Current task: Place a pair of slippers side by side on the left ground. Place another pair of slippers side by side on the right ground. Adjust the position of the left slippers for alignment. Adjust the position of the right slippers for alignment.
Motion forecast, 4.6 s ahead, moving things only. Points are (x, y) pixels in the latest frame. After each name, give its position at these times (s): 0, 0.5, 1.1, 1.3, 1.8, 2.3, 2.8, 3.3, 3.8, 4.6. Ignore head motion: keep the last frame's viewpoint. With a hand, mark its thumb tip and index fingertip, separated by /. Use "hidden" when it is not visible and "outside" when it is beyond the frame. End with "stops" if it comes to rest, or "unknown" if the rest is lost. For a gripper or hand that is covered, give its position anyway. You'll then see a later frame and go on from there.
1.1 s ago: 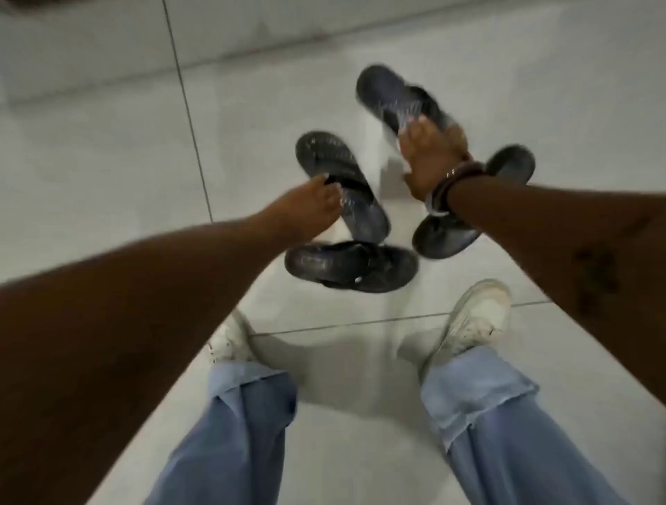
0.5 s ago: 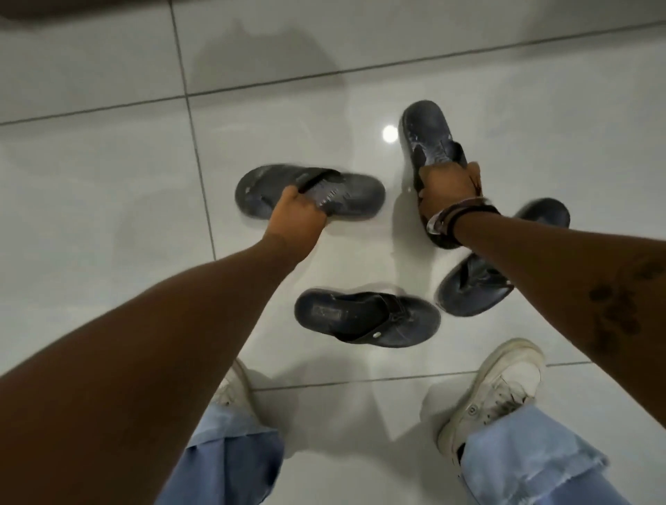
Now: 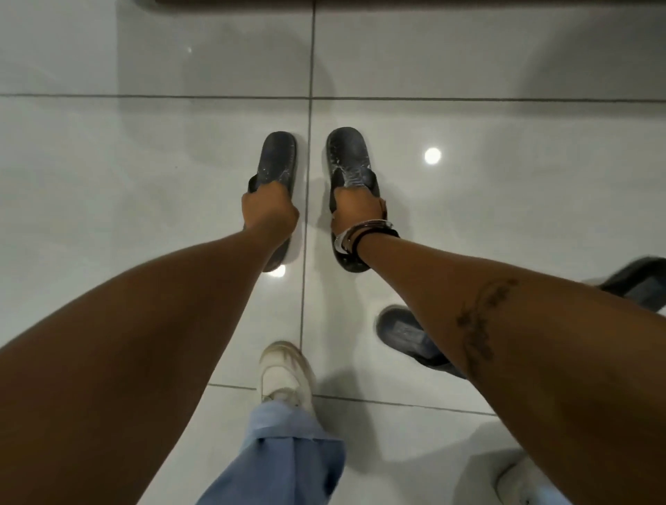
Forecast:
worn black flip-flop with white scuffs: (273, 198) (284, 207) (286, 211) (286, 211) (286, 211) (286, 211) (280, 208) (285, 165) (296, 167) (304, 167)
worn black flip-flop with white scuffs: (352, 198) (334, 215) (336, 215) (336, 215) (336, 215) (336, 215) (331, 215) (332, 168) (345, 169) (349, 170)
black flip-flop with gray heel label: (429, 346) (429, 346) (433, 338) (441, 329) (575, 264) (583, 260) (583, 260) (583, 260) (583, 260) (599, 238)
black flip-flop with gray heel label: (633, 288) (633, 288) (610, 313) (611, 310) (657, 272) (645, 277) (645, 277) (645, 277) (645, 277) outside
left hand: (286, 204)/(281, 204) (308, 203)/(309, 209) (498, 346)/(470, 342) (508, 338)/(490, 331) (629, 301)/(622, 300) (521, 245)/(511, 249) (304, 219)/(300, 217) (301, 165)/(304, 164) (329, 149)/(307, 163) (523, 236)/(500, 205)
right hand: (339, 207)/(339, 200) (323, 230)/(319, 223) (584, 312)/(603, 312) (578, 316)/(583, 314) (662, 297)/(648, 292) (555, 270)/(553, 241) (389, 252)/(392, 205) (400, 258)/(392, 204) (399, 248)/(405, 204) (657, 255)/(656, 257)

